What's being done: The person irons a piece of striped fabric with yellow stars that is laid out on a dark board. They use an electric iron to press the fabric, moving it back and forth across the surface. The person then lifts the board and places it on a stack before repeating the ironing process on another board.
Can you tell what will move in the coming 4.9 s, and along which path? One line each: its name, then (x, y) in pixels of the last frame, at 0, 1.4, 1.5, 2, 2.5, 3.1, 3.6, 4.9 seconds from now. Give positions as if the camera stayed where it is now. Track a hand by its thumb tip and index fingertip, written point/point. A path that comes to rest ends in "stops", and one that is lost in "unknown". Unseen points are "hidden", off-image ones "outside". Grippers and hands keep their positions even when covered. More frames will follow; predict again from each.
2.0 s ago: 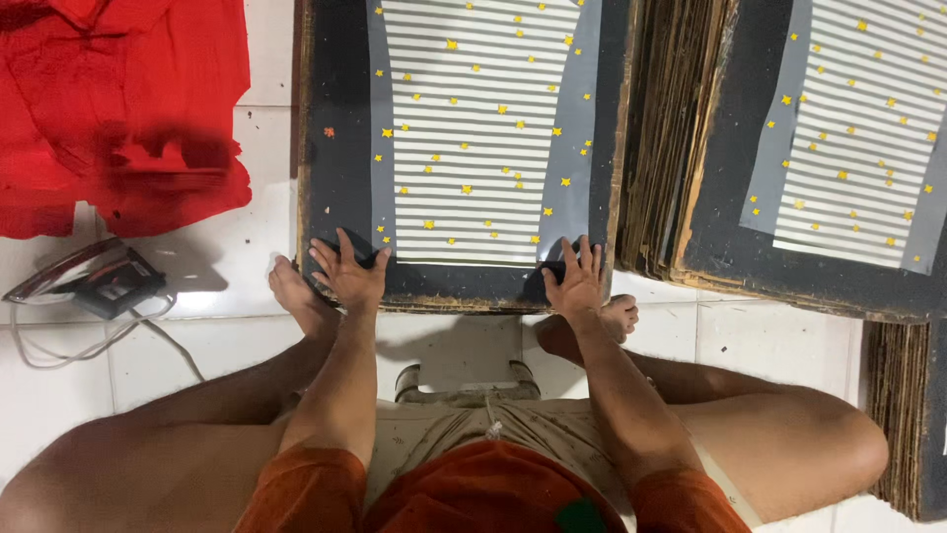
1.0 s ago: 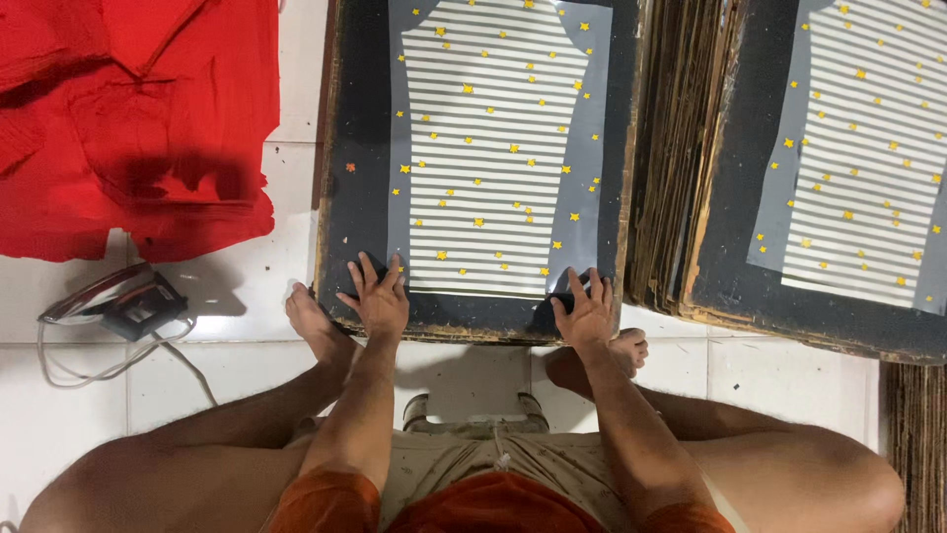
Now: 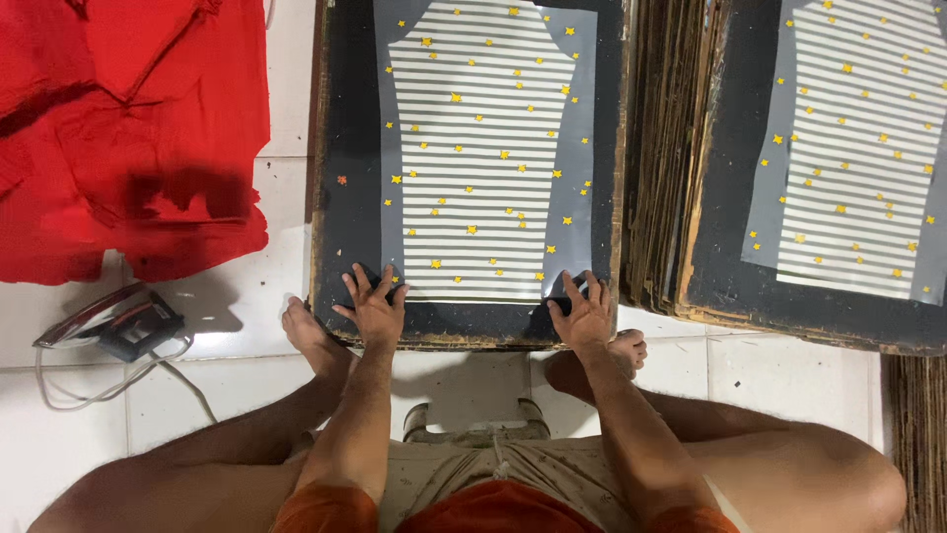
electric iron with gray handle: (118, 323) (118, 323) (118, 323) (113, 326) (286, 278) (405, 223) (381, 204) (387, 184)
left hand: (411, 286)/(391, 265) (396, 278)/(357, 260) (342, 273)/(324, 272) (106, 320)/(49, 357) (275, 287)/(284, 317) (432, 331)/(410, 320) (409, 301)/(368, 245) (393, 284)/(394, 241)
right hand: (549, 309)/(565, 278) (563, 301)/(563, 274) (549, 285)/(544, 271) (583, 274)/(591, 252) (341, 340)/(335, 309) (440, 233)/(452, 214) (427, 233)/(442, 220) (417, 227)/(431, 219)

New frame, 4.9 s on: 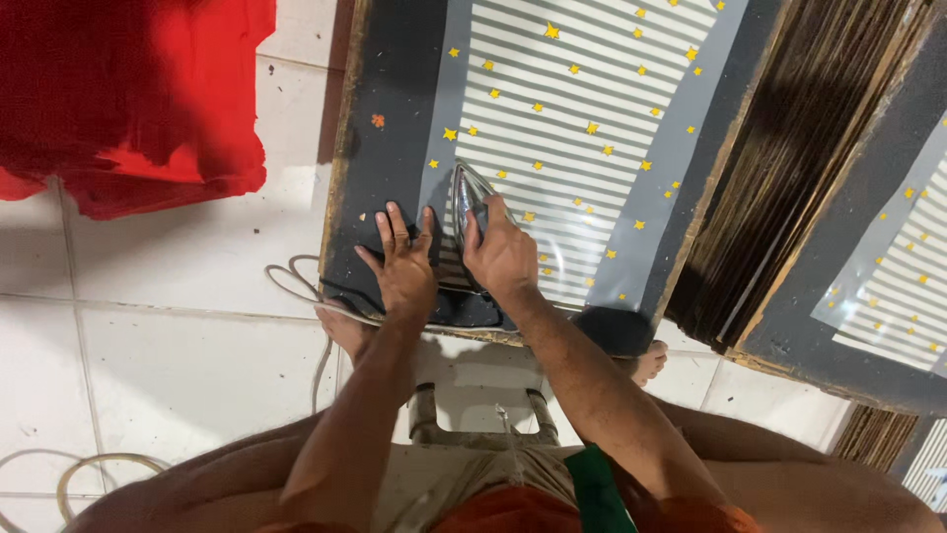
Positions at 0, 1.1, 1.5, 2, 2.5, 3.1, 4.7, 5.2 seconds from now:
electric iron with gray handle: (476, 219) (511, 200) (533, 203) (561, 194) (545, 222) (527, 227) (731, 263) (719, 268)
left hand: (417, 267)/(428, 218) (450, 238)/(458, 199) (437, 241)/(456, 202) (445, 244)/(467, 195) (447, 249)/(456, 202) (444, 283)/(443, 210) unknown
right hand: (470, 224)/(486, 212) (496, 204)/(512, 195) (507, 209)/(527, 193) (546, 198)/(560, 194) (541, 215)/(553, 208) (506, 231)/(520, 219) (592, 237)/(597, 230) (584, 235)/(592, 228)

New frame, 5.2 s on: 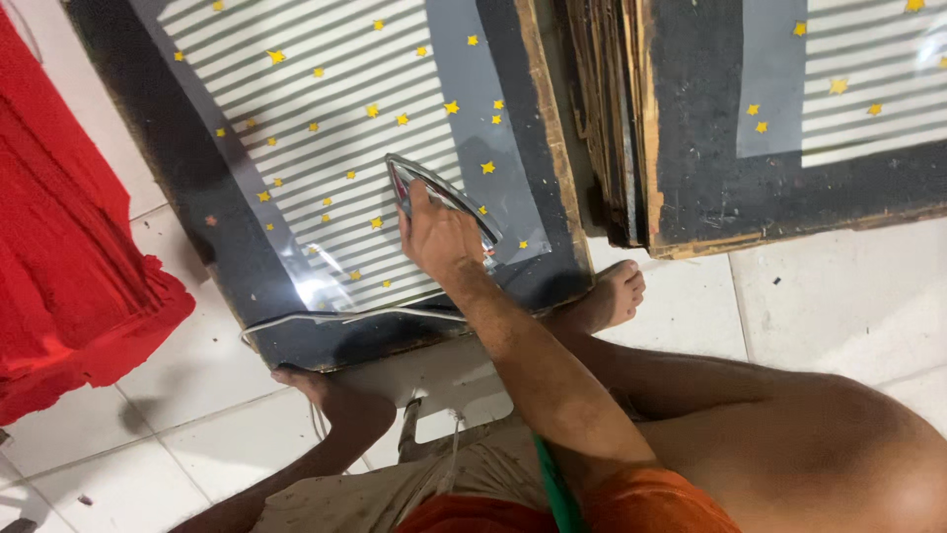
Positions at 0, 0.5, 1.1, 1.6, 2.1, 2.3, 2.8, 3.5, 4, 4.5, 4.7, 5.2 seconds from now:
electric iron with gray handle: (440, 212) (439, 206) (446, 209) (442, 180) (411, 122) (412, 121) (414, 122) (386, 133) (297, 155) (309, 154) stops
right hand: (403, 221)/(420, 206) (418, 214)/(435, 198) (431, 211)/(446, 196) (416, 172)/(438, 157) (390, 109)/(407, 99) (392, 110)/(410, 98) (394, 111)/(412, 98) (360, 132)/(375, 115) (264, 135)/(285, 117) (450, 99)/(462, 74) (490, 125)/(510, 91) (480, 131)/(515, 87)

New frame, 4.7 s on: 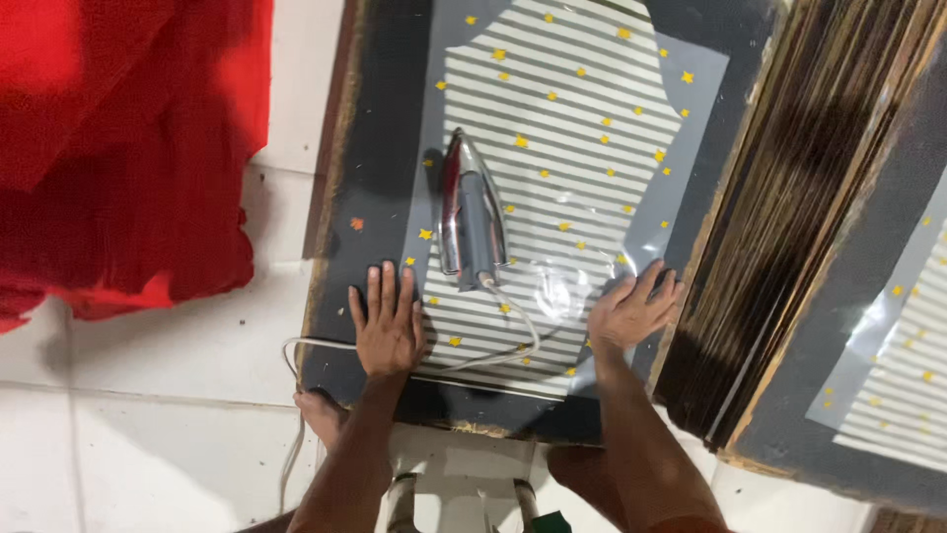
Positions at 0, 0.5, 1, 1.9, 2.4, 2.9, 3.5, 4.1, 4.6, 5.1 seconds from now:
electric iron with gray handle: (472, 212) (472, 212) (470, 197) (521, 171) (526, 172) (527, 171) (526, 171) (563, 205) stops
left hand: (417, 305)/(411, 272) (425, 248)/(412, 228) (472, 188)/(446, 152) (532, 168)/(525, 124) (533, 166)/(528, 123) (534, 166)/(532, 123) (535, 167)/(532, 125) (581, 208)/(578, 165) stops
right hand: (631, 279)/(661, 265) (622, 279)/(669, 267) (677, 300)/(709, 289) (662, 293)/(700, 289) (657, 291)/(693, 289) stops

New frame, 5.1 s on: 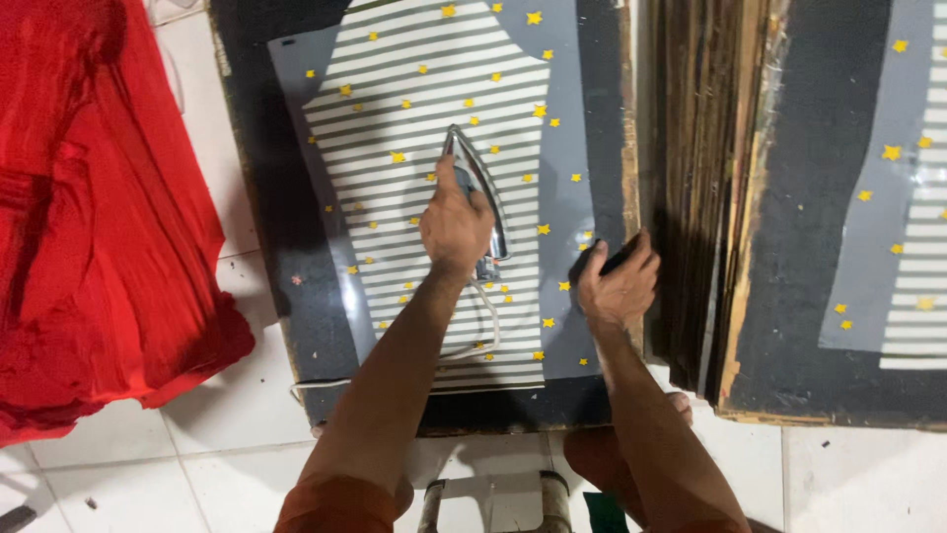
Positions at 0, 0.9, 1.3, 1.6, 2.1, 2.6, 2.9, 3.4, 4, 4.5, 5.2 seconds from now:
electric iron with gray handle: (473, 201) (499, 148) (497, 149) (499, 150) (494, 154) (494, 154) (490, 155) (525, 118) (525, 115) (521, 116) (445, 72)
left hand: (468, 201)/(451, 166) (492, 141)/(469, 105) (490, 141)/(468, 103) (495, 141)/(469, 103) (348, 230)/(328, 215) (298, 270)/(276, 258) (298, 268)/(273, 253) (305, 268)/(279, 255) (305, 271)/(278, 258) stops
right hand: (604, 251)/(647, 238) (607, 247)/(646, 234) (609, 246)/(644, 232) (610, 246)/(647, 234) (602, 246)/(645, 232) (491, 166)/(528, 120) (462, 125)/(488, 112) (511, 86)/(525, 78) (506, 80)/(524, 77) (499, 84)/(515, 80) outside

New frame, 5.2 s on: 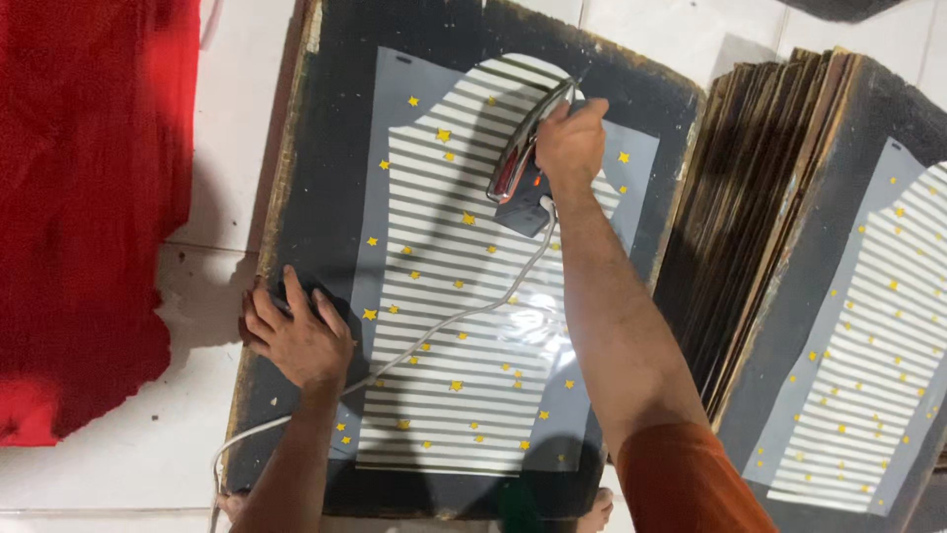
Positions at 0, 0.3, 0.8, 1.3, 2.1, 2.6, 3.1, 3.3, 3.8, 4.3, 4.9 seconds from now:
electric iron with gray handle: (530, 158) (527, 162) (528, 157) (526, 159) (452, 148) stops
right hand: (566, 105)/(585, 115) (557, 102)/(581, 111) (563, 107)/(584, 114) (565, 113)/(577, 120) (481, 86)/(496, 101) (480, 77)/(500, 98) (470, 85)/(486, 101) (468, 84)/(485, 100) (476, 87)/(491, 102) (475, 86)/(492, 101) (467, 104)/(502, 89)

